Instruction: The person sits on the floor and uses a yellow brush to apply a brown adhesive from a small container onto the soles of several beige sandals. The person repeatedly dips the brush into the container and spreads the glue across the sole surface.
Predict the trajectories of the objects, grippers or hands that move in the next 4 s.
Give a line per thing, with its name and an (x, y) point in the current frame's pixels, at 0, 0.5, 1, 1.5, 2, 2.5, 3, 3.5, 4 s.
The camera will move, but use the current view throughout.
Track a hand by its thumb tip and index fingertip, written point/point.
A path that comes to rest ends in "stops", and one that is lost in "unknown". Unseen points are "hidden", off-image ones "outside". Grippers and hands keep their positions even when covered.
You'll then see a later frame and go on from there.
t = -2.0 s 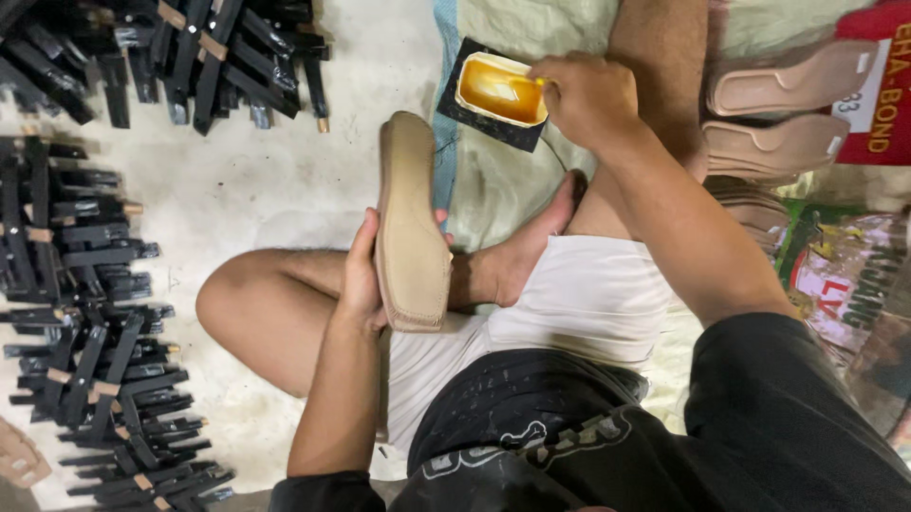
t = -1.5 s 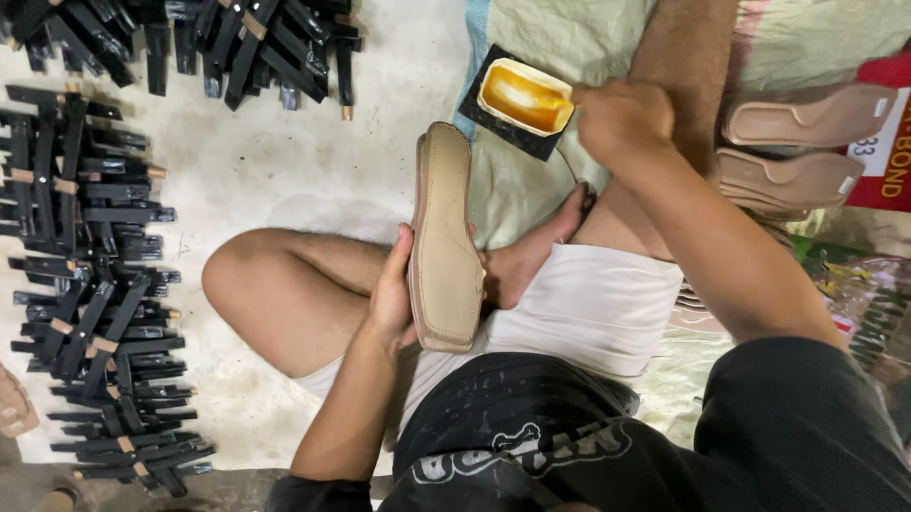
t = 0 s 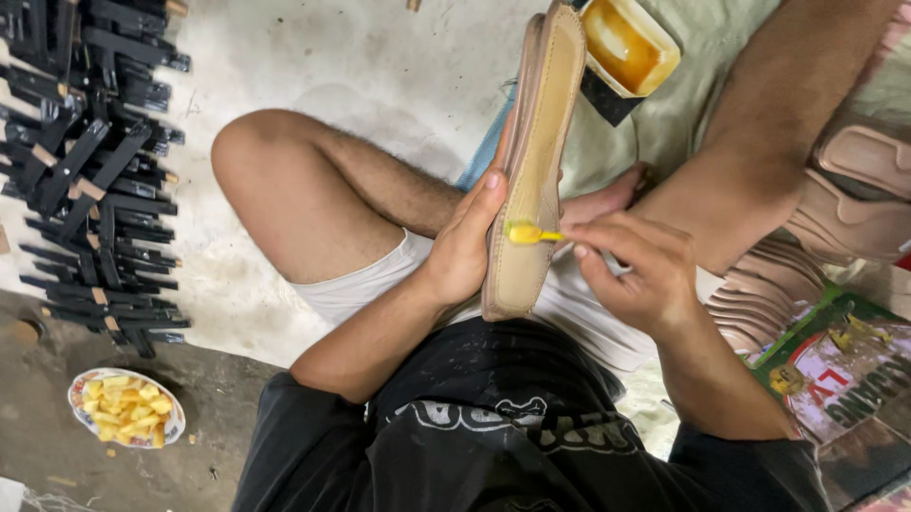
yellow toothbrush: (555, 236) (728, 151) (556, 200) (640, 64) (680, 137) (594, 163) (575, 192) (541, 250) (636, 212)
beige sandal sole: (538, 161) (514, 243) (370, 136) (478, 173) (484, 180) (532, 221) (527, 217) (513, 161) (410, 103)
left hand: (492, 176)/(547, 169) (475, 192)/(532, 245) (407, 220)/(462, 112) (435, 155)/(512, 166) (450, 161)/(519, 180) (493, 212)/(548, 234) (492, 201)/(546, 229) (464, 154)/(549, 158) (425, 196)/(455, 115)
right hand: (580, 239)/(572, 224) (655, 196)/(663, 145) (523, 236)/(522, 218) (663, 65)/(646, 46) (704, 146)/(692, 126) (609, 186)/(607, 166) (602, 202)/(595, 185) (567, 255)/(559, 242) (574, 237)/(572, 203)

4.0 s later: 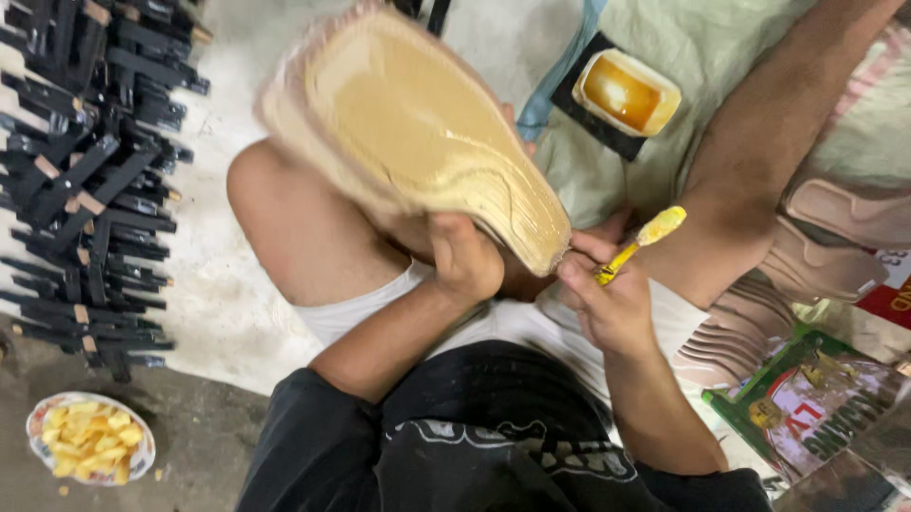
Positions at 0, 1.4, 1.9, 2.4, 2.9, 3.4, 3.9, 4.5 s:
yellow toothbrush: (632, 249) (683, 12) (660, 125) (751, 202) (627, 180) (581, 232) (545, 291) (680, 162)
beige sandal sole: hidden (421, 91) (470, 139) (499, 173) (554, 244) (549, 227) (512, 177) (531, 264)
left hand: (444, 225)/(472, 153) (388, 108)/(450, 85) (434, 129)/(495, 129) (471, 164)/(521, 162) (528, 247)/(569, 222) (517, 221)/(559, 196) (470, 179)/(498, 135) (513, 201)/(570, 215)
right hand: (575, 271)/(572, 239) outside (681, 131)/(673, 122) (748, 225)/(751, 200) (638, 207)/(635, 188) (608, 239)/(603, 224) (583, 290)/(577, 282) (637, 185)/(644, 157)

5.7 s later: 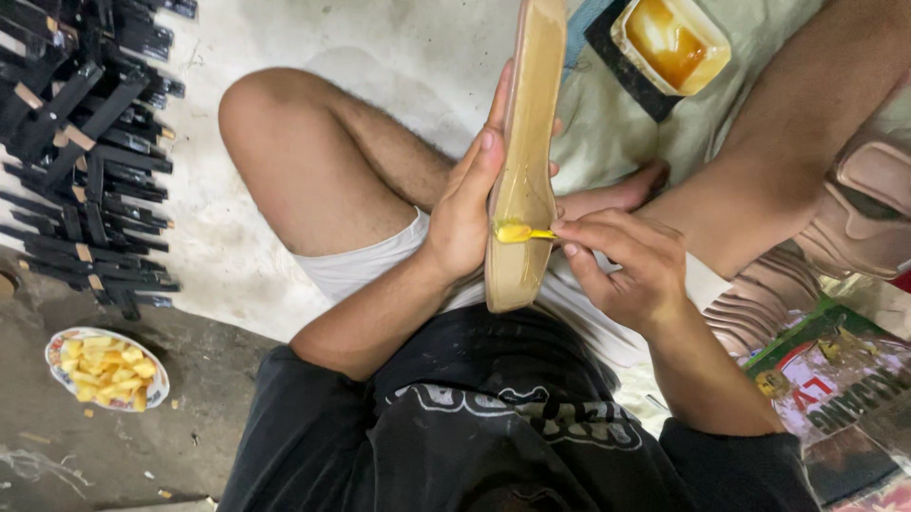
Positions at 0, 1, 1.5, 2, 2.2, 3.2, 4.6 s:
yellow toothbrush: (542, 235) outside outside outside outside (680, 0) (785, 330)
beige sandal sole: (527, 156) outside hidden hidden hidden hidden hidden
left hand: (487, 129)/(507, 72) outside (450, 274)/(535, 240) (167, 214)/(157, 202) (98, 327)/(95, 325) (180, 442)/(177, 430) (589, 272)/(603, 243)
right hand: (569, 236)/(562, 221) outside unknown

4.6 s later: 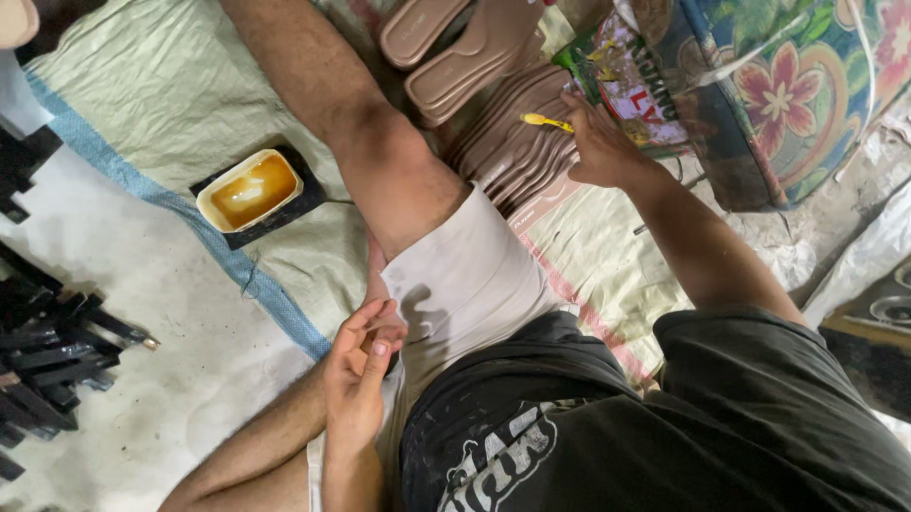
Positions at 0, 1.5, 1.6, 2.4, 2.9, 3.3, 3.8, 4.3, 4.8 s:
yellow toothbrush: (555, 124) (218, 133) (184, 151) (172, 220) (209, 209) (239, 199) (322, 199) (270, 280) (286, 336)
glue container on black base: (252, 195) (252, 195) (252, 195) (218, 209) (226, 209) stops
stack of beige sandal soles: (515, 131) (309, 244) (217, 285) (165, 350) (181, 321) (312, 392) (301, 369) (308, 348) (292, 340)
beige sandal sole: hidden hidden hidden (140, 362) (150, 336) (278, 410) (278, 382) (278, 364) (252, 372)
left hand: (386, 341)/(381, 305) (291, 348)/(217, 325) (258, 351)/(159, 344) (130, 376)/(136, 342) (166, 335)/(100, 342) (239, 461)/(295, 371) (248, 441)/(309, 357) (267, 415)/(305, 351) (231, 428)/(272, 354)
right hand: (560, 164)/(559, 92) (240, 203)/(241, 171) (225, 227)/(200, 164) (222, 239)/(150, 209) (213, 203)/(193, 192) (252, 189)/(240, 185) (332, 186)/(325, 180) (297, 276)/(276, 272) (299, 315)/(275, 322)

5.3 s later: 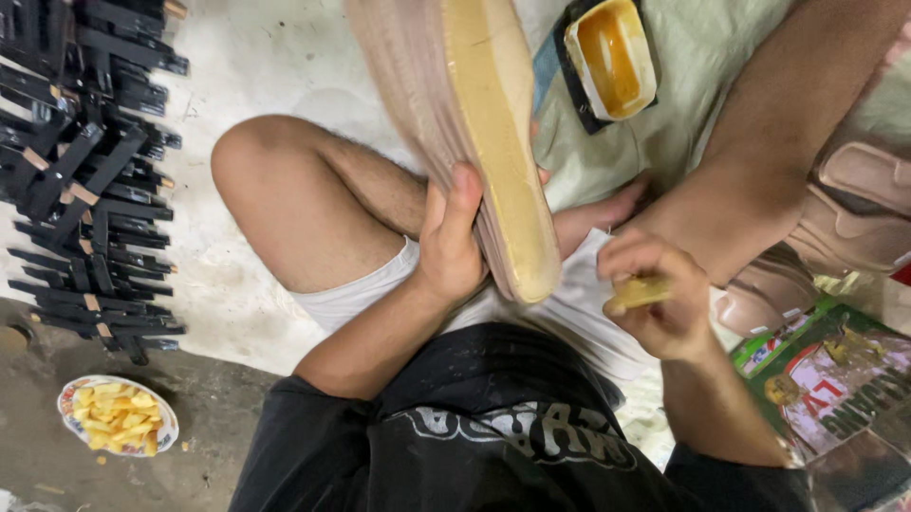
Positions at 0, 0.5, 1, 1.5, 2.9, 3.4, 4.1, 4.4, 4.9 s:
yellow toothbrush: (638, 294) (750, 172) (681, 121) (599, 172) (659, 170) outside outside outside (647, 92)
stack of beige sandal soles: (470, 128) (483, 250) (508, 240) (508, 223) (490, 263) (374, 32) (352, 5) (362, 27) (437, 145)
beige sandal sole: (501, 135) (475, 267) (528, 248) (530, 231) (503, 278) outside hidden hidden hidden
left hand: (459, 180)/(504, 131) (441, 175)/(548, 225) (479, 251)/(553, 212) (491, 258)/(541, 185) (477, 256)/(542, 263) (351, 37)/(418, 20) (321, 2)/outside (321, 38)/outside (406, 130)/(480, 138)
right hand: (597, 286)/(593, 251) (657, 241)/(647, 182) (651, 169)/(700, 106) (614, 189)/(619, 169) (623, 208)/(623, 193) (720, 66)/(686, 19) unknown

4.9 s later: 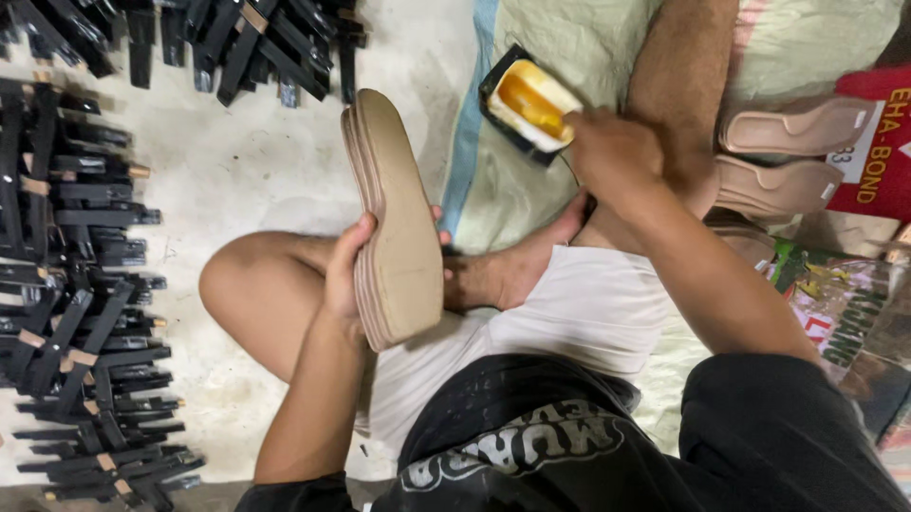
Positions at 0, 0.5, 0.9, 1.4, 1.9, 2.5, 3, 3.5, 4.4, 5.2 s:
yellow toothbrush: (555, 125) (631, 181) (537, 169) (525, 246) (517, 306) (599, 173) (549, 214) (554, 159) (524, 310) (529, 249)
stack of beige sandal soles: (393, 220) (441, 241) (484, 268) (475, 241) (446, 223) (439, 295) (405, 171) (496, 244) (456, 211) (474, 229)
left hand: (362, 216)/(428, 203) (422, 244)/(464, 210) (471, 286)/(503, 231) (468, 267)/(475, 200) (443, 244)/(445, 188) (406, 269)/(482, 234) (396, 238)/(448, 177) (465, 287)/(499, 240) (425, 236)/(469, 200) (436, 243)/(494, 219)
right hand: (575, 131)/(562, 117) (635, 201)/(629, 179) (558, 201)/(554, 183) (550, 254)/(538, 240) (552, 301)/(536, 294) (563, 232)/(537, 205) (524, 263)/(529, 202) (561, 182)/(563, 164) (557, 289)/(555, 284) (568, 244)/(561, 221)

